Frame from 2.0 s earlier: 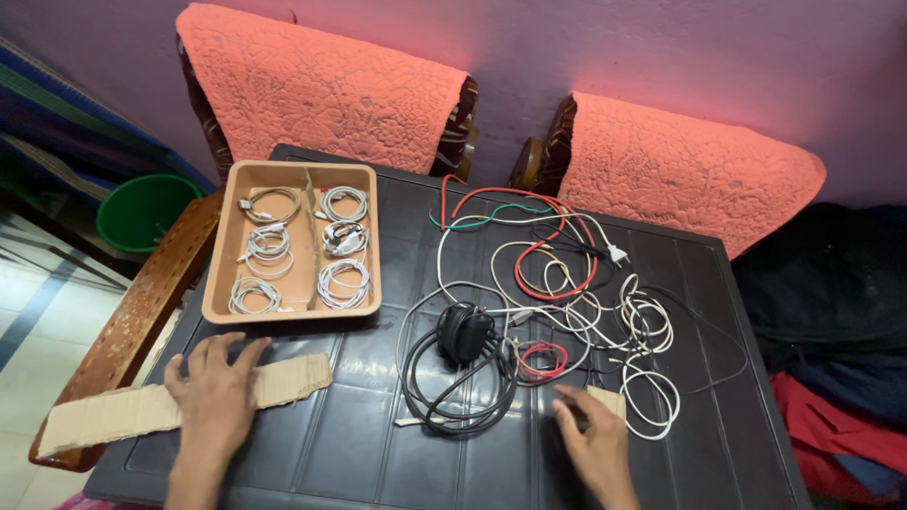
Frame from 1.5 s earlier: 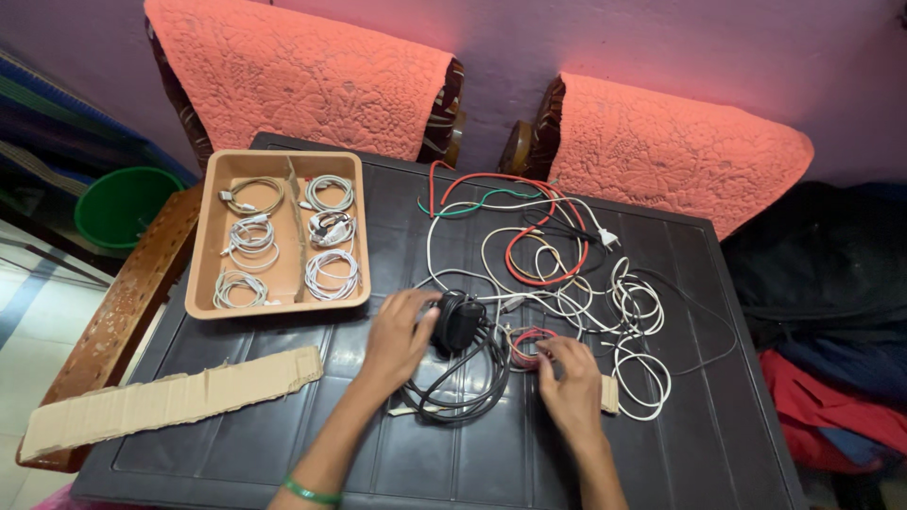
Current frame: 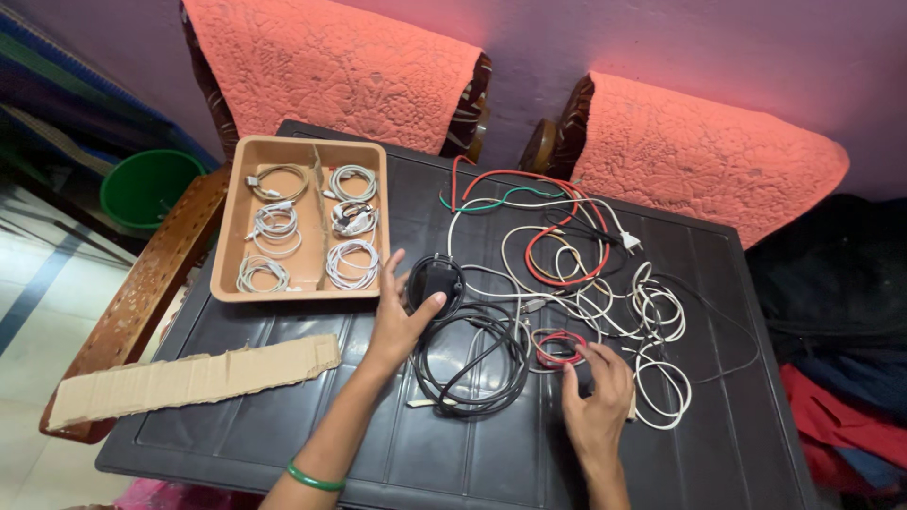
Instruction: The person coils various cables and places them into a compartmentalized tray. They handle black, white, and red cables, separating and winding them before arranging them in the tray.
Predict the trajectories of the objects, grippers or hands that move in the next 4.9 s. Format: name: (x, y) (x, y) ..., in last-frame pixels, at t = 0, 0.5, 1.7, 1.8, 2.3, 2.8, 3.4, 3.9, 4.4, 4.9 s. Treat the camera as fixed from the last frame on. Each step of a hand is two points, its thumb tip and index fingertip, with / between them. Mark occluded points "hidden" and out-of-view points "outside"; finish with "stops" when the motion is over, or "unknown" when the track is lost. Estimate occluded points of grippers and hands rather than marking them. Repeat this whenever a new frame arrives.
tightly wound black cable bundle: (434, 285) (257, 190) (285, 162) (286, 163) (281, 165) (277, 172) stops
left hand: (441, 297)/(400, 251) (279, 205)/(199, 152) (295, 177)/(239, 127) (297, 177)/(243, 130) (300, 173)/(238, 131) (323, 205)/(305, 203) (304, 207)/(300, 205) (321, 196)/(298, 200) (501, 304)/(495, 299) (492, 336)/(492, 323)
right hand: (568, 367)/(582, 347) (562, 377)/(570, 359) (568, 377)/(573, 362) (568, 377)/(573, 363) (566, 376)/(571, 362) (565, 377)/(570, 363) (564, 378)/(570, 364) (566, 376)/(572, 363) (567, 378)/(572, 363) (551, 381)/(556, 368)

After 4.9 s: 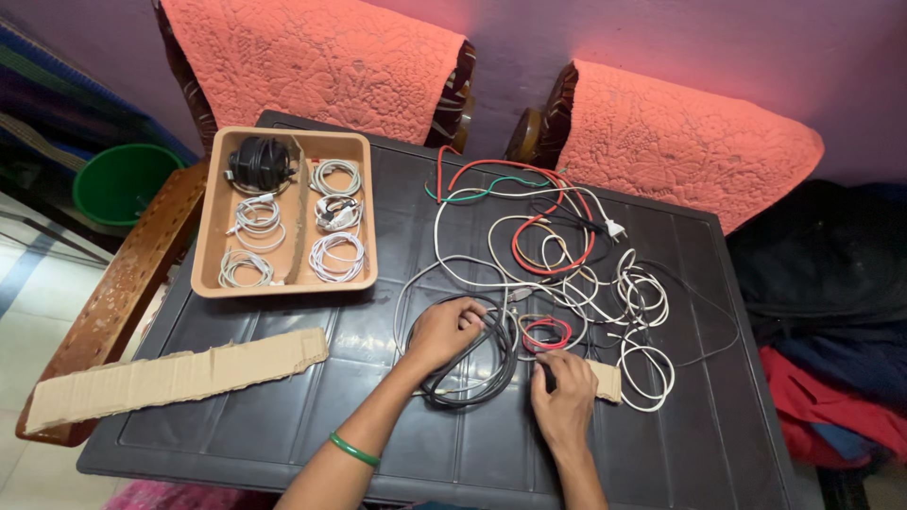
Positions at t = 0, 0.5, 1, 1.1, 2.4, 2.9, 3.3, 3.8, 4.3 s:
thick black cable: (468, 361) (464, 364) (465, 358) (468, 358) (565, 282) (560, 271) stops
left hand: (479, 327)/(479, 314) (473, 322)/(474, 313) (464, 303)/(470, 295) (458, 296)/(464, 288) stops
right hand: (538, 369)/(542, 356) (507, 398)/(501, 368) (499, 396)/(494, 381) (504, 391)/(499, 378) (627, 300)/(612, 300) (617, 321)/(617, 309) (599, 325)/(603, 313) (553, 335)/(548, 292) (550, 326)/(547, 295)

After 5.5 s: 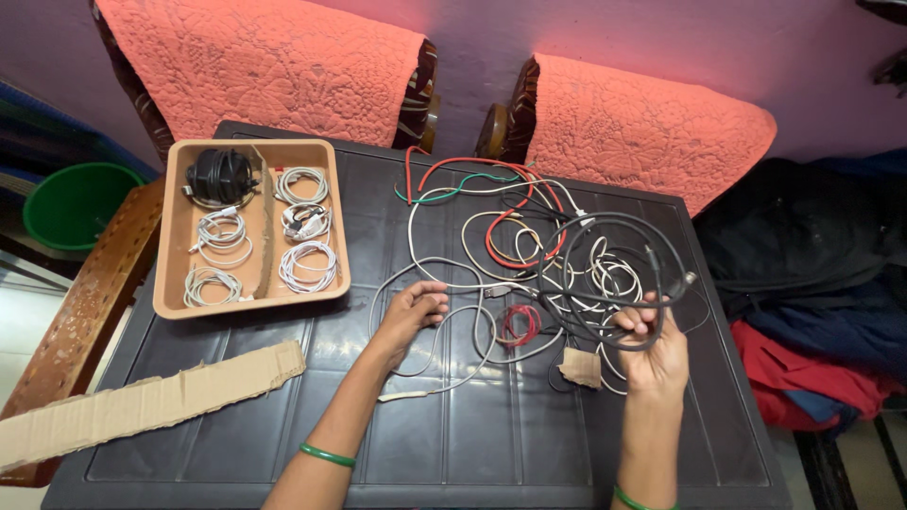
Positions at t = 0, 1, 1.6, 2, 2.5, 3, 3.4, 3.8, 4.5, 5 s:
thick black cable: (612, 276) (533, 278) (508, 273) (481, 267) (483, 274) (487, 277) (494, 280) (505, 270) (484, 268) (487, 270)
left hand: (437, 298)/(444, 290) (484, 341)/(481, 294) (447, 293)/(449, 293) (412, 277)/(428, 286) (406, 278)/(431, 270) (386, 270)/(409, 273) (378, 266)/(402, 268) (418, 282)/(437, 286) (435, 289)/(454, 294) (437, 292)/(457, 297)
right hand: (664, 298)/(653, 297) (583, 295)/(572, 297) (599, 286)/(587, 280) (622, 295)/(609, 295) (627, 303)/(612, 310) (667, 309)/(652, 318) (730, 312)/(711, 324) (643, 309)/(634, 318) (505, 325)/(514, 316) (517, 305)/(523, 281)

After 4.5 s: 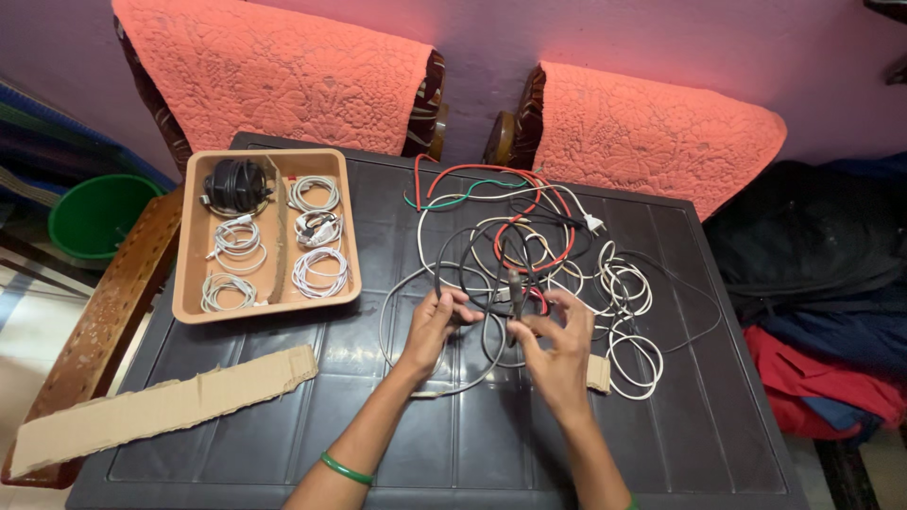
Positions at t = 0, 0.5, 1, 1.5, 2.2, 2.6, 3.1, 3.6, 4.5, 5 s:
thick black cable: (493, 272) (496, 274) (499, 273) (522, 284) (537, 303) (517, 294) (513, 283) (554, 268) (534, 356) (502, 351)
small thin red cable coil: (533, 302) (533, 302) (533, 302) (533, 302) (533, 302) (533, 302) (533, 302) (504, 267) stops
left hand: (444, 294)/(463, 299) (447, 296)/(467, 301) (430, 289)/(451, 291) (392, 271)/(415, 274) (356, 263)/(381, 260) (392, 269)/(412, 272) (386, 268)/(407, 271) (328, 261)/(348, 257) (158, 285)/(188, 279) (99, 274)/(124, 264)
right hand: (514, 329)/(523, 320) (526, 308)/(532, 285) (577, 290)/(576, 280) (633, 268)/(630, 258) (632, 295)/(633, 287) (590, 266)/(598, 260) (593, 260)/(597, 247) (782, 241)/(763, 241) outside outside

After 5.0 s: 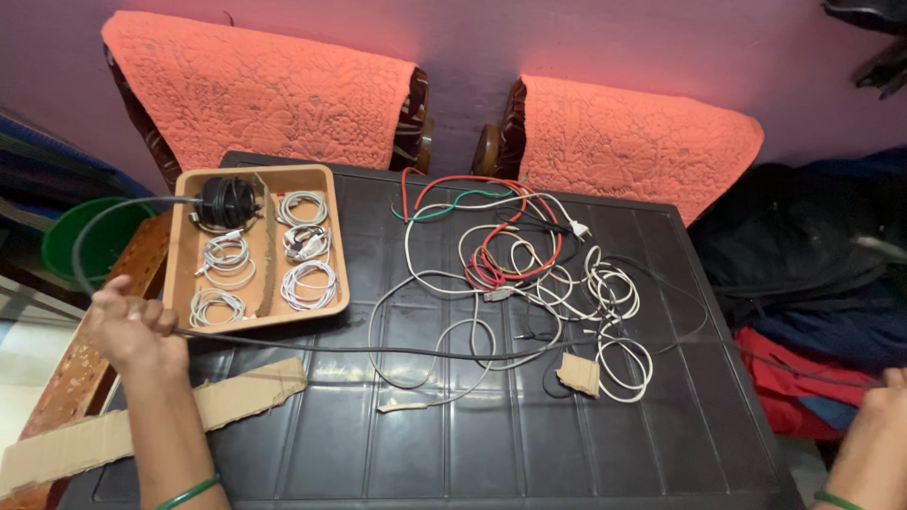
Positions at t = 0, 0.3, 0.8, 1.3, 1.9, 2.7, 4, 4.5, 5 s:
thick black cable: (496, 354) (515, 335) (509, 276) (495, 291) (498, 299) (505, 312) (558, 282) (563, 309) (509, 333)
left hand: (98, 291)/(123, 281) (177, 243)/(204, 238) (461, 300)/(466, 294) (499, 341)/(497, 332) (500, 355)/(502, 348) (445, 315)/(446, 290) (472, 315)/(480, 306) (452, 297)/(471, 290) (483, 329)/(500, 334)
right hand: outside/(900, 335) (827, 265)/(819, 262) (546, 280)/(553, 254) (566, 328)/(571, 308) (544, 321)/(540, 298) (545, 392)/(535, 428) (672, 364)/(635, 392) (764, 369)/(720, 393) (518, 349)/(520, 348)

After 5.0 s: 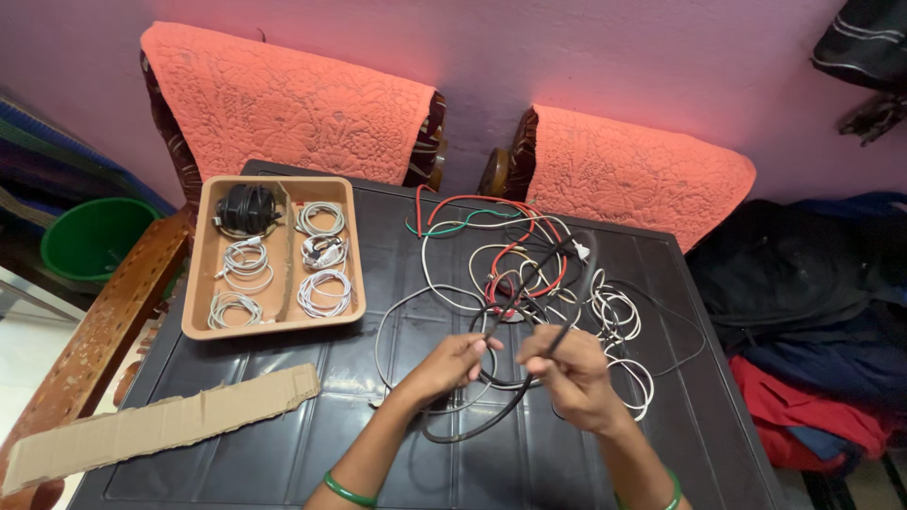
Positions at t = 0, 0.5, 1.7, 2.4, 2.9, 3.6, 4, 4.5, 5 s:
thick black cable: (513, 347) (501, 372) (501, 335) (492, 339) (495, 333) (594, 204) (657, 145) (642, 231) (563, 271)
small thin red cable coil: (500, 290) (500, 290) (500, 290) (500, 290) (500, 290) (480, 300) (461, 288) stops
left hand: (485, 343)/(500, 349) (489, 360)/(501, 373) (475, 353)/(478, 369) (451, 336)/(454, 341) (448, 319)/(459, 336) (409, 289)/(434, 277) (410, 295)/(429, 282) (415, 299)/(431, 283) (448, 308)/(464, 283)
right hand: (526, 361)/(526, 361) (496, 336)/(495, 324) (504, 265)/(507, 261) (520, 274)/(530, 268) (529, 281)/(530, 277) (599, 236)/(608, 259) (718, 193)/(706, 220) (762, 225)/(727, 264) (699, 246)/(664, 287)

